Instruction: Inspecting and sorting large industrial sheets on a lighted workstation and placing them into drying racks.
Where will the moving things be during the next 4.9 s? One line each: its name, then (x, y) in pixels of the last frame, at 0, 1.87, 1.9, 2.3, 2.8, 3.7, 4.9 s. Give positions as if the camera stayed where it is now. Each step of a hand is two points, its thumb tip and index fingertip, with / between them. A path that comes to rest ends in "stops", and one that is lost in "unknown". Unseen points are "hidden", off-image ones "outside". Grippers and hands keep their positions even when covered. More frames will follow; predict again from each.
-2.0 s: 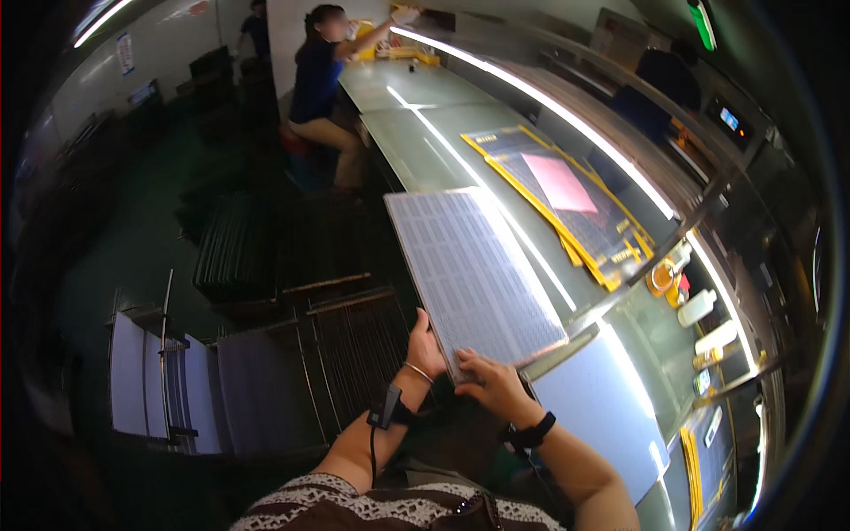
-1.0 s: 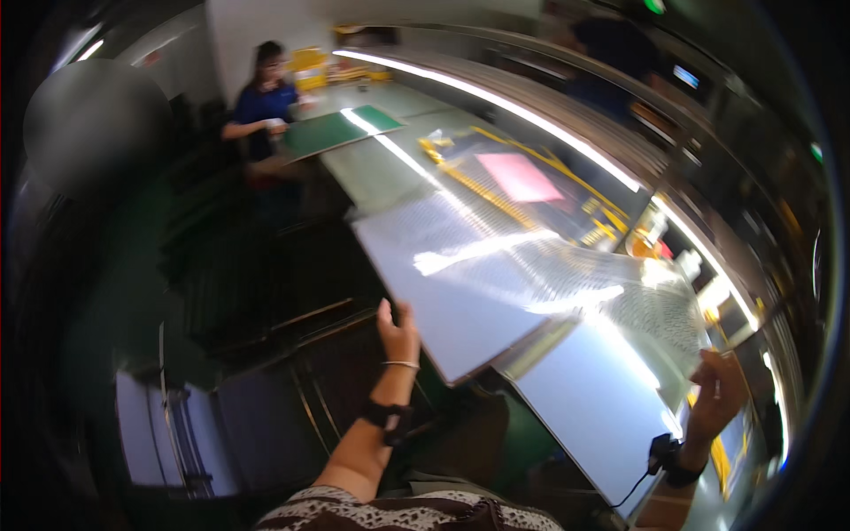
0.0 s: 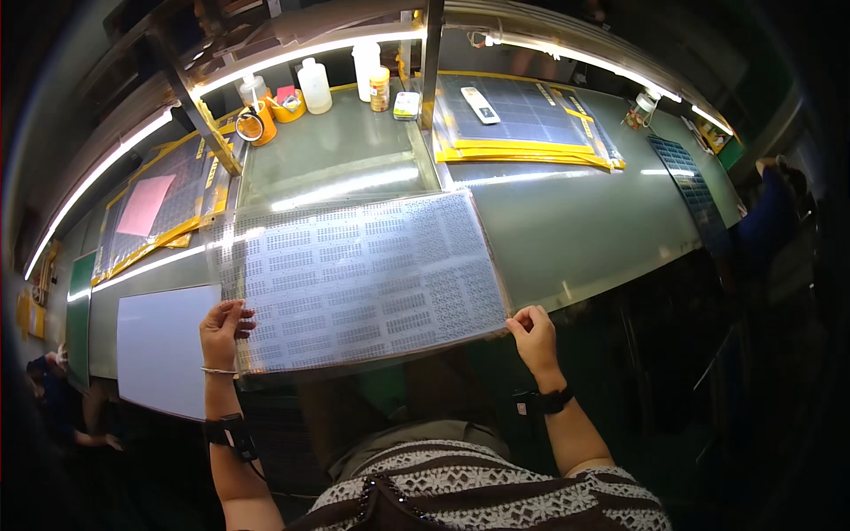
left hand: (235, 304)/(242, 303) (253, 253)/(256, 238) (252, 253)/(256, 238) (252, 257)/(256, 237) (264, 251)/(254, 235) (264, 257)/(239, 242) (110, 364)/(116, 365)
right hand: (511, 321)/(519, 322) (518, 329)/(527, 327) (518, 329)/(527, 328) (518, 328)/(528, 327) (489, 237)/(480, 213) (518, 324)/(506, 298) (557, 122)/(541, 125)

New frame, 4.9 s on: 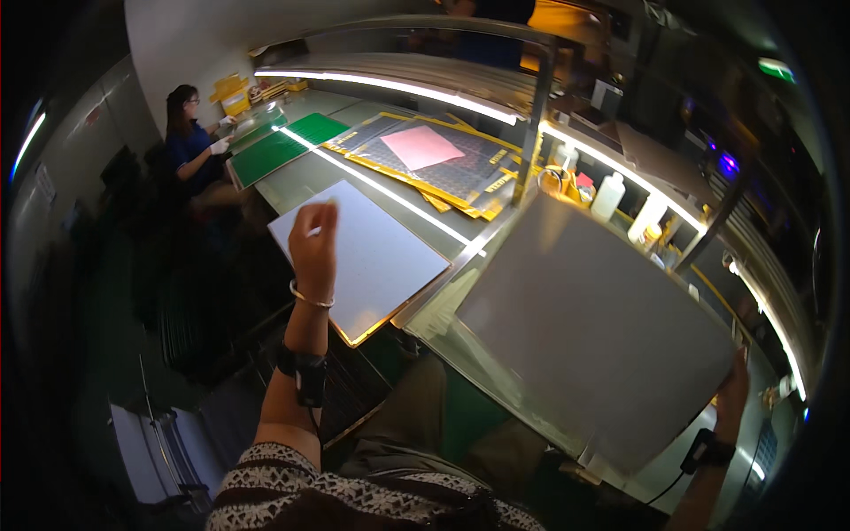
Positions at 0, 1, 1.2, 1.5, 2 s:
white panel with grey back: (598, 332) (404, 173) (337, 211) (339, 268) (348, 267)
left hand: (335, 214)/(333, 218) (368, 284)/(382, 269) (292, 265)/(339, 248) (306, 312)/(341, 296) (315, 308)/(352, 293)
right hand: (734, 363)/(724, 358) (530, 221)/(524, 213) (391, 269)/(379, 259) (364, 368)/(361, 349) (369, 340)/(368, 336)

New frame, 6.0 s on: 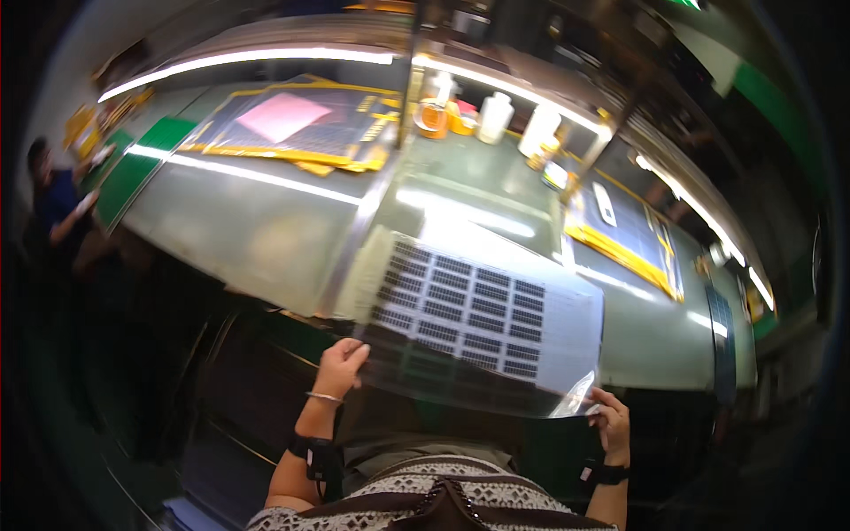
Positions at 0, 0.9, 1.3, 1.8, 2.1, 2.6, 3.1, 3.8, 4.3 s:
white coated panel: (511, 299) (529, 313) (522, 313) (509, 297) (511, 294) (517, 311) (502, 313) (507, 311) (500, 314)
clear film with black block pattern: (475, 325) (511, 314) (503, 314) (497, 301) (500, 298) (506, 313) (495, 316) stops
left hand: (360, 345)/(362, 345) (356, 315)/(357, 306) (353, 313)/(351, 311) (367, 324)/(365, 314) (370, 321)/(368, 308) (368, 322)/(380, 313) (415, 273)/(411, 248) (422, 241)/(396, 215) (388, 354)/(399, 365)
right hand: (606, 403)/(598, 390) (584, 401)/(586, 405) (579, 398)/(583, 402) (589, 400)/(590, 405) (591, 400)/(592, 403) (594, 324)/(593, 305) (588, 307)/(589, 290) (583, 416)/(586, 396) (589, 381)/(575, 376)

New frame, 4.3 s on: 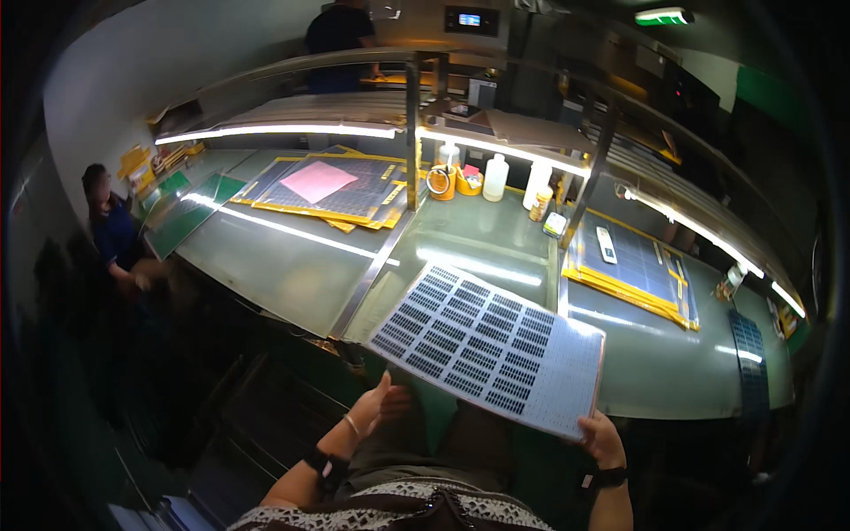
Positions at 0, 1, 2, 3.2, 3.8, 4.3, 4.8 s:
white coated panel: (489, 348) (379, 46) hidden hidden hidden hidden hidden
clear film with black block pattern: (489, 348) (379, 46) hidden hidden hidden hidden hidden
round metal stool: hidden hidden (404, 518) (427, 426) (432, 396) (431, 381) (431, 381)
left hand: (386, 376)/(398, 390) (346, 343)/(354, 342) outside (390, 442)/(391, 442) outside outside outside
right hand: (584, 414)/(571, 411) (378, 75)/(381, 73) (537, 385)/(537, 366) (493, 389)/(485, 398) (476, 422)/(473, 432) (433, 489)/(433, 491) outside

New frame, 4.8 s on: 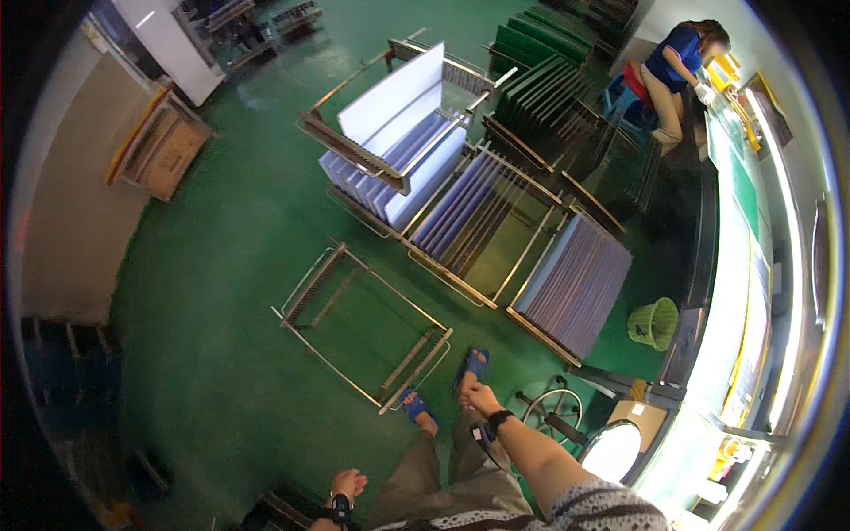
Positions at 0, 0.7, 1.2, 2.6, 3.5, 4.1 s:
empty metal rack: (363, 328) (363, 328) (358, 326) (361, 394) hidden hidden
metal rack full of panels: (574, 285) (574, 285) (574, 285) (574, 285) (558, 288) (582, 301)
left hand: (357, 471)/(362, 474) (408, 430)/(394, 430) (383, 399)/(370, 393) (411, 363)/(411, 366) (518, 253)/(514, 265) (524, 265)/(527, 278)
right hand: (464, 388)/(461, 393) (470, 352)/(470, 349) (445, 350)/(450, 351) (585, 349)/(583, 348) (591, 325)/(583, 325) (611, 351)/(603, 346)

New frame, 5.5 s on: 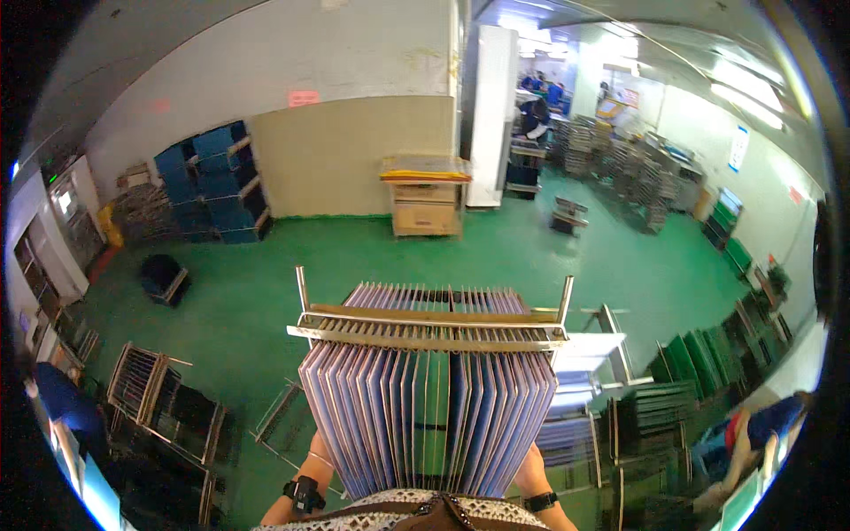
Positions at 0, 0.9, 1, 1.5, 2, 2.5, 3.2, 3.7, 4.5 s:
metal rack full of panels: (428, 392) (434, 296) (438, 279) (493, 238) (553, 216) (617, 221) (640, 197) (639, 184) (609, 167)
right hand: (524, 434)/(512, 432) (510, 325)/(504, 332) (511, 311)/(506, 318) (538, 280)/(532, 279) (584, 243)/(579, 243) (623, 236)/(621, 237) (656, 212)/(653, 214) (658, 194)/(655, 195) (629, 170)/(625, 171)

